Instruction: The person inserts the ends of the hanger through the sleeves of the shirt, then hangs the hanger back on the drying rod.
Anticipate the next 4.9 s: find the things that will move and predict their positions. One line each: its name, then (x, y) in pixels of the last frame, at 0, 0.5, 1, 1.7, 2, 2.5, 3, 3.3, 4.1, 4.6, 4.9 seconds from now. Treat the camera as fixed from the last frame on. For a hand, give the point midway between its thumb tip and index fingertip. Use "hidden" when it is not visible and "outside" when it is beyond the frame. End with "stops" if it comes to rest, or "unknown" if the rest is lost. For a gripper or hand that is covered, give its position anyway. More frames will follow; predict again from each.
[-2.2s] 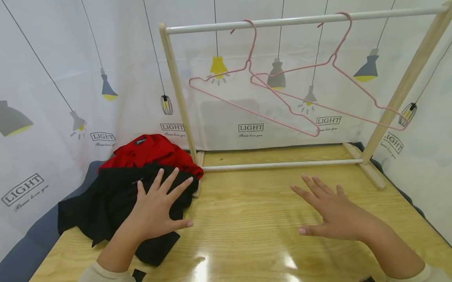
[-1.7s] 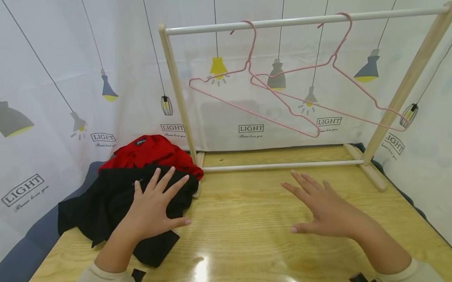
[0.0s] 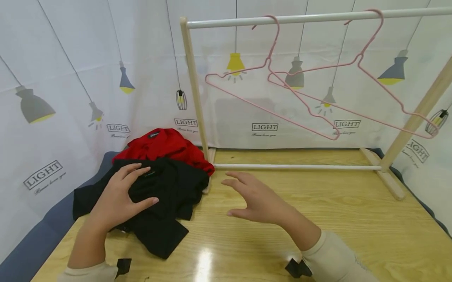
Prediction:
black shirt: (158, 193) (158, 193) (158, 193) (144, 198) (144, 201) (149, 203) (151, 205) (154, 204) (185, 198) (208, 190) (223, 187)
left hand: (158, 183) (142, 179) (126, 180) (116, 188) (121, 193) (130, 195) (131, 194) (135, 191) (159, 187) (178, 183) (191, 180)
right hand: (225, 195) (207, 191) (194, 182) (180, 177) (180, 178) (180, 181) (181, 181) (185, 179) (210, 174) (233, 169) (247, 166)

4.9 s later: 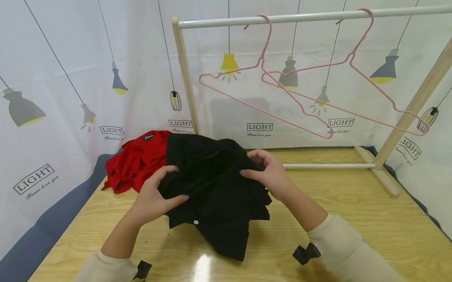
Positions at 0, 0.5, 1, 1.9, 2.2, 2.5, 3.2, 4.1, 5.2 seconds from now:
black shirt: (215, 188) (239, 187) (256, 186) (263, 193) (263, 193) (264, 194) (262, 195) (267, 185) (264, 175)
left hand: (185, 182) (209, 179) (228, 176) (233, 175) (233, 176) (229, 172) (237, 181) (211, 161) (197, 126)
right hand: (242, 166) (266, 166) (282, 164) (292, 170) (293, 172) (296, 168) (277, 182) (297, 160) (319, 145)

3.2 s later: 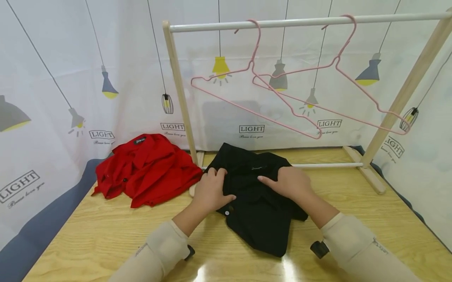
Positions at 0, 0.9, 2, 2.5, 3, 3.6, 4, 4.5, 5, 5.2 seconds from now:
black shirt: (256, 196) (259, 186) (256, 176) (258, 182) (257, 191) stops
left hand: (230, 183) (204, 163) (189, 129) (203, 144) (201, 167) (197, 169) stops
right hand: (270, 183) (289, 161) (309, 145) (309, 152) (296, 169) (297, 173) (305, 170) (322, 157) (348, 126) (357, 112)

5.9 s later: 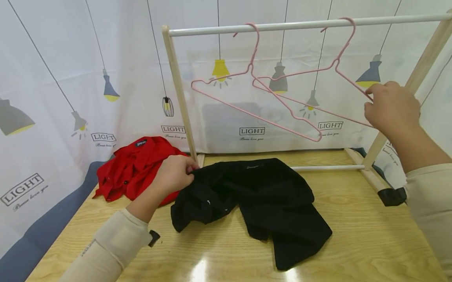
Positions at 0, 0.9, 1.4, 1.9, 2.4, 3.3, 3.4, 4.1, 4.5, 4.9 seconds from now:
pink wire hanger: (335, 67) (349, 60) (363, 68) (371, 87) (363, 112) (348, 146) (344, 149) (303, 168) (270, 167) (247, 159)
left hand: (198, 171) (198, 171) (198, 171) (198, 172) (198, 172) (198, 173) (198, 172) (202, 167) (207, 167) (215, 171)
right hand: (363, 100) (371, 99) (380, 112) (387, 130) (383, 151) (371, 174) (370, 177) (336, 185) (304, 184) (278, 182)

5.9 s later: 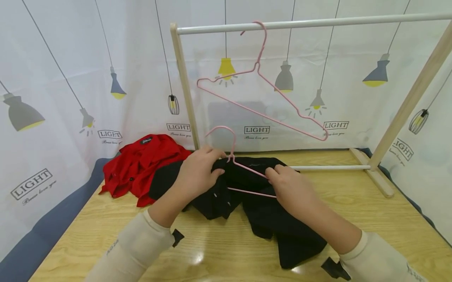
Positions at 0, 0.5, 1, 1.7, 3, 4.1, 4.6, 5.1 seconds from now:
black shirt: (254, 198) (253, 195) (254, 193) (257, 189) (260, 195) (252, 184) (256, 186) (256, 188)
pink wire hanger: (232, 160) (227, 155) (223, 153) (221, 146) (229, 155) (221, 149) (213, 150) (229, 154)
left hand: (225, 163) (220, 156) (218, 153) (214, 148) (221, 160) (215, 155) (208, 152) (221, 156)
right hand: (269, 180) (275, 172) (296, 180) (317, 166) (297, 163) (271, 177) (303, 167) (288, 162)

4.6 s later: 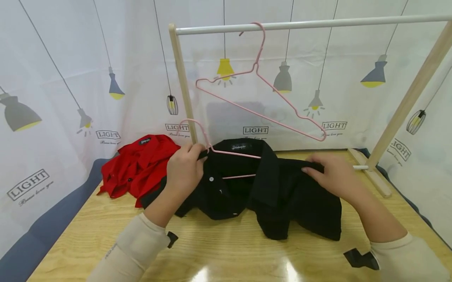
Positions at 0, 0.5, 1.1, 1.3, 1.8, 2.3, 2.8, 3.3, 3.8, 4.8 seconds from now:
black shirt: (254, 186) (255, 188) (258, 191) (257, 193) (253, 191) (254, 192) (260, 192) (268, 195) (276, 196) (314, 196)
pink wire hanger: (211, 150) (228, 154) (240, 161) (236, 157) (238, 153) (250, 154) (265, 153) (282, 158) (295, 155) (344, 152)
left hand: (207, 152) (219, 157) (229, 162) (223, 162) (211, 162) (218, 159) (232, 157) (243, 157) (254, 157) (199, 120)
right hand: (301, 167) (287, 162) (269, 171) (274, 168) (285, 166) (289, 172) (306, 176) (313, 182) (325, 182) (368, 181)

